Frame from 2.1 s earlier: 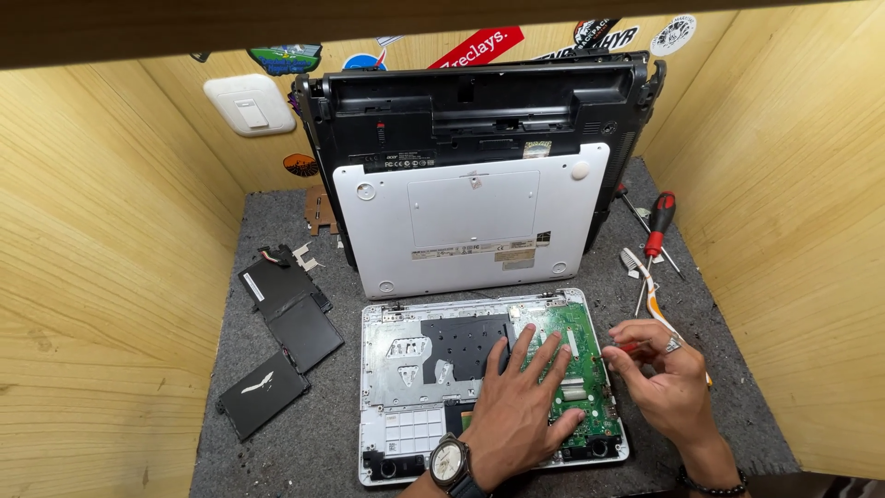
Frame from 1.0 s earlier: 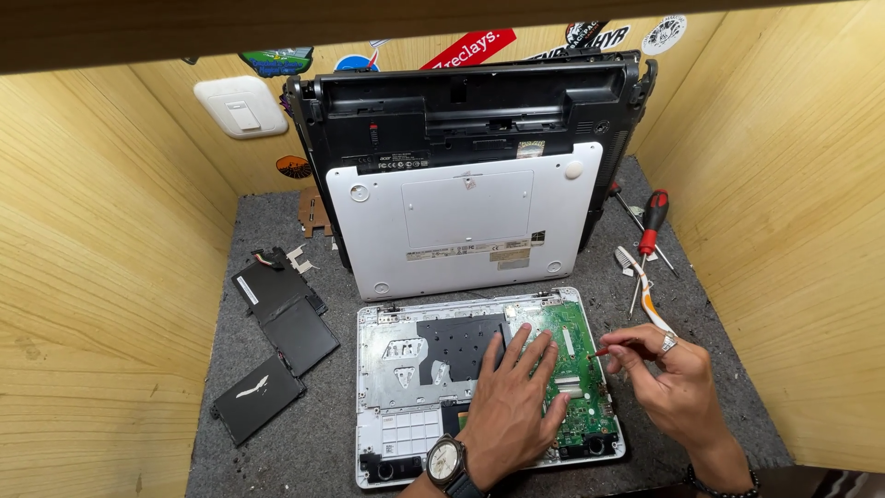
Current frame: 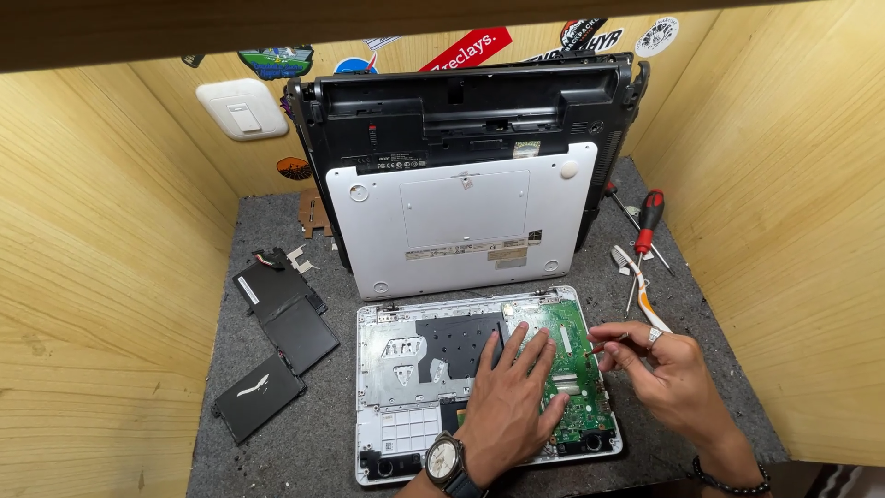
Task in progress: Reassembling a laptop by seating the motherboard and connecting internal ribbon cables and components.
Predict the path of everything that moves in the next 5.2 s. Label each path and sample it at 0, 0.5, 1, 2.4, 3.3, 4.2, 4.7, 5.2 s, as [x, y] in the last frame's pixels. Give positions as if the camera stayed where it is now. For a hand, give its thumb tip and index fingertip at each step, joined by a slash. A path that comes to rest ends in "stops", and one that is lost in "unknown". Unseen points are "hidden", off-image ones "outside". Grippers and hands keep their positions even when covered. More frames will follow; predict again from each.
small red precision screwdriver: [606, 346] [603, 345] [717, 339] [530, 290] [546, 261] [535, 275] stops
left hand: [571, 395]/[555, 342] [571, 394]/[553, 341] [571, 393]/[555, 340] [562, 383]/[532, 334] stops
right hand: [606, 346]/[590, 333] [598, 347]/[589, 336] [731, 321]/[723, 318] [514, 296]/[523, 303] [541, 265]/[527, 251] [529, 274]/[525, 261] [534, 266]/[533, 251] [529, 271]/[527, 256]

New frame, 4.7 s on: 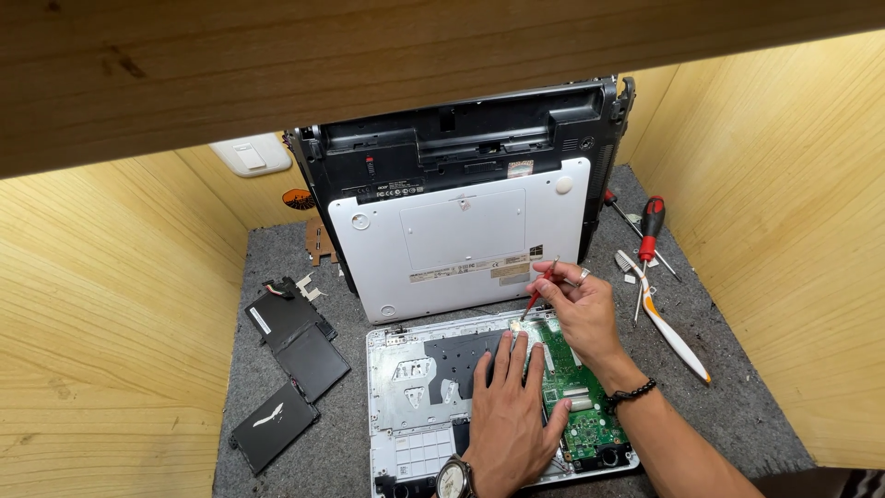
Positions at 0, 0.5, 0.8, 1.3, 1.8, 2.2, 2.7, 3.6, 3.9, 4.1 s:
small red precision screwdriver: [538, 290] [537, 286] [528, 297] [532, 299] [532, 296] [526, 299] [527, 298] [524, 302] stops
left hand: [571, 399]/[541, 344] [571, 399]/[540, 344] [572, 399]/[539, 346] [571, 399]/[539, 346] [571, 399]/[539, 345] [571, 399]/[539, 347] [565, 391]/[540, 348] [528, 298]/[531, 291] [518, 347]/[514, 311] [519, 347]/[515, 318]
right hand: [536, 282]/[534, 267] [531, 288]/[529, 273] [513, 305]/[520, 299] [532, 297]/[524, 292] [532, 295]/[525, 289] [518, 307]/[519, 297] [517, 307]/[522, 305] [526, 309]/[516, 302] stops

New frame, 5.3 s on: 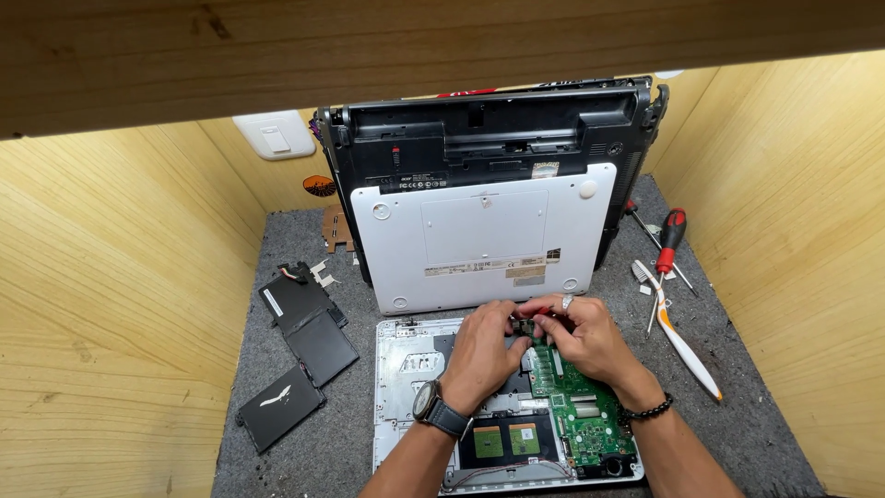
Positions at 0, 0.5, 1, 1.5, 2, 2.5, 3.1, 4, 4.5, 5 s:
small red precision screwdriver: [530, 313] [550, 296] [551, 310] [530, 301] [541, 296] [545, 299] [536, 306] [538, 297] stops
left hand: [525, 344]/[522, 322] [524, 342]/[522, 323] [524, 342]/[522, 324] [524, 335]/[523, 311] [551, 289]/[552, 291] [548, 289]/[555, 300] [516, 328]/[525, 309] [542, 290]/[547, 282] [546, 285]/[551, 299] [547, 285]/[549, 296]
right hand: [539, 315]/[519, 307] [540, 303]/[529, 301] [545, 313]/[529, 314] [519, 307]/[518, 305] [534, 306]/[544, 320] [537, 312]/[542, 317] [530, 308]/[517, 302] [533, 312]/[538, 317] [534, 307]/[529, 310] [541, 308]/[538, 310]

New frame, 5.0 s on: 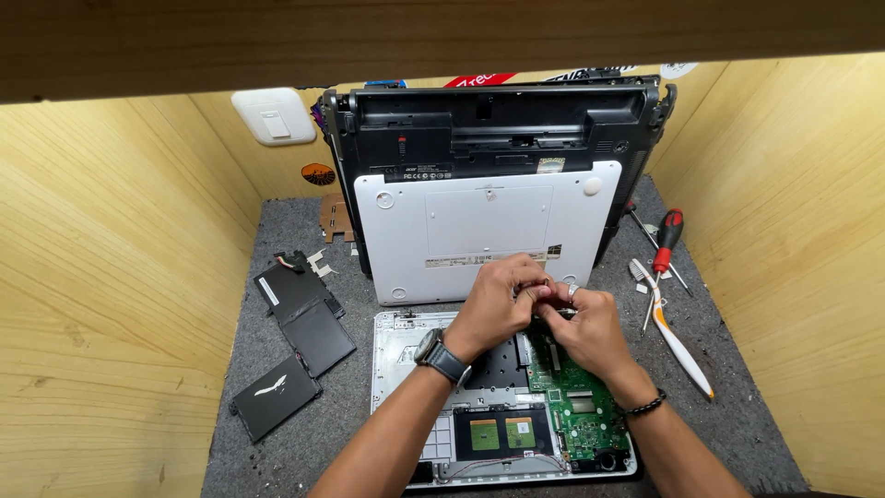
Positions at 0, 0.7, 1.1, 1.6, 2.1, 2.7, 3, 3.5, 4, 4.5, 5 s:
small red precision screwdriver: [542, 292] [543, 289] [550, 302] [547, 297] [668, 312] [646, 341] [644, 340] [641, 329] [674, 312] [624, 314] [555, 365]
left hand: [550, 284]/[552, 295] [551, 286]/[553, 296] [553, 301]/[551, 316] [551, 301]/[548, 317] [533, 361]/[533, 313] [533, 379]/[532, 322] [534, 378]/[528, 327] [529, 376]/[527, 333] [527, 375]/[525, 331] [526, 365]/[526, 332] [527, 364]/[527, 325]
right hand: [543, 307]/[539, 309] [536, 301]/[533, 310] [543, 315]/[551, 328] [541, 309]/[542, 323] [662, 317]/[655, 325] [630, 346]/[631, 341] [629, 345]/[626, 338] [627, 336]/[628, 333] [659, 325]/[653, 318] [616, 322]/[613, 316] [544, 367]/[546, 368]

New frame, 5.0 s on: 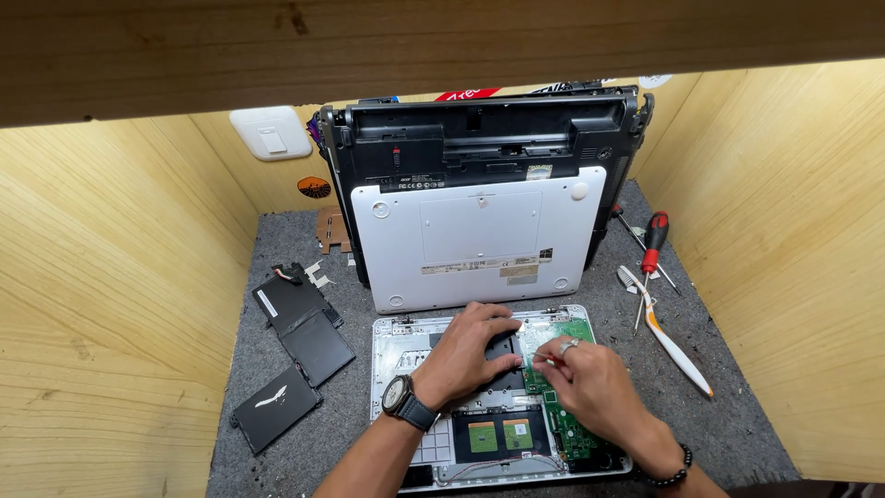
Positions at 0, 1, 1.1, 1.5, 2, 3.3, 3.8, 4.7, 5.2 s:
small red precision screwdriver: [548, 362] [531, 366] [531, 366] [533, 359] [552, 342] [528, 352] [536, 352] stops
left hand: [521, 362]/[519, 325] [521, 361]/[520, 324] [519, 360]/[520, 324] [520, 360]/[520, 325] [521, 361]/[519, 323] [520, 359]/[518, 324] [527, 355]/[538, 342] [536, 359]/[550, 354] [537, 359]/[550, 350]
right hand: [538, 365]/[540, 366] [533, 374]/[538, 374] [533, 374]/[538, 373] [530, 366]/[542, 370] [555, 345]/[532, 333] [523, 362]/[524, 358] [517, 353]/[544, 370] [530, 366]/[535, 348] [533, 363]/[530, 344]

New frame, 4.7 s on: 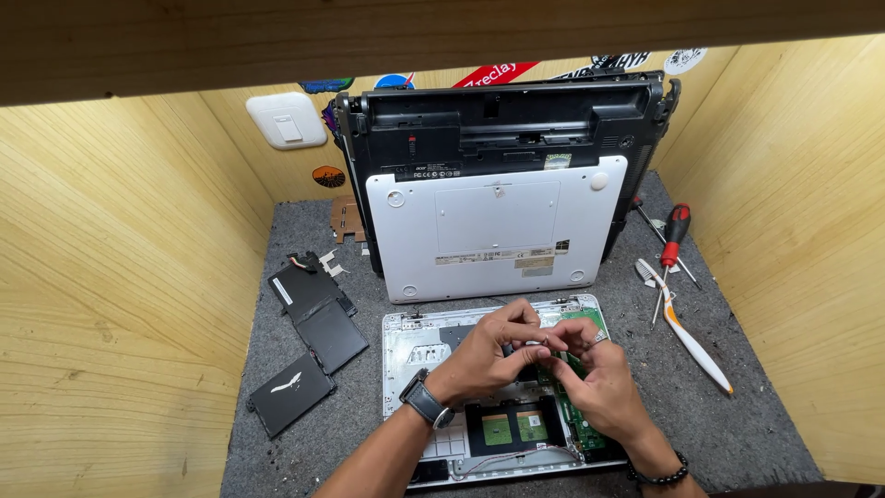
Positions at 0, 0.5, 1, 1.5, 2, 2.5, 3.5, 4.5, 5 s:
small red precision screwdriver: [553, 349] [552, 346] [555, 349] [551, 352] [554, 359] [555, 359] [548, 348] [738, 410] [664, 444]
left hand: [549, 352]/[564, 347] [550, 352]/[564, 343] [552, 356]/[558, 346] [549, 354]/[553, 347] [550, 357]/[559, 354] [550, 360]/[560, 357] [549, 345]/[554, 341] [578, 404]/[589, 346] [602, 418]/[613, 372]
right hand: [543, 359]/[548, 341] [546, 356]/[543, 337] [538, 357]/[542, 340] [539, 361]/[539, 333] [546, 362]/[538, 333] [545, 359]/[539, 331] [539, 361]/[531, 353] [716, 407]/[706, 397] [649, 443]/[642, 420]

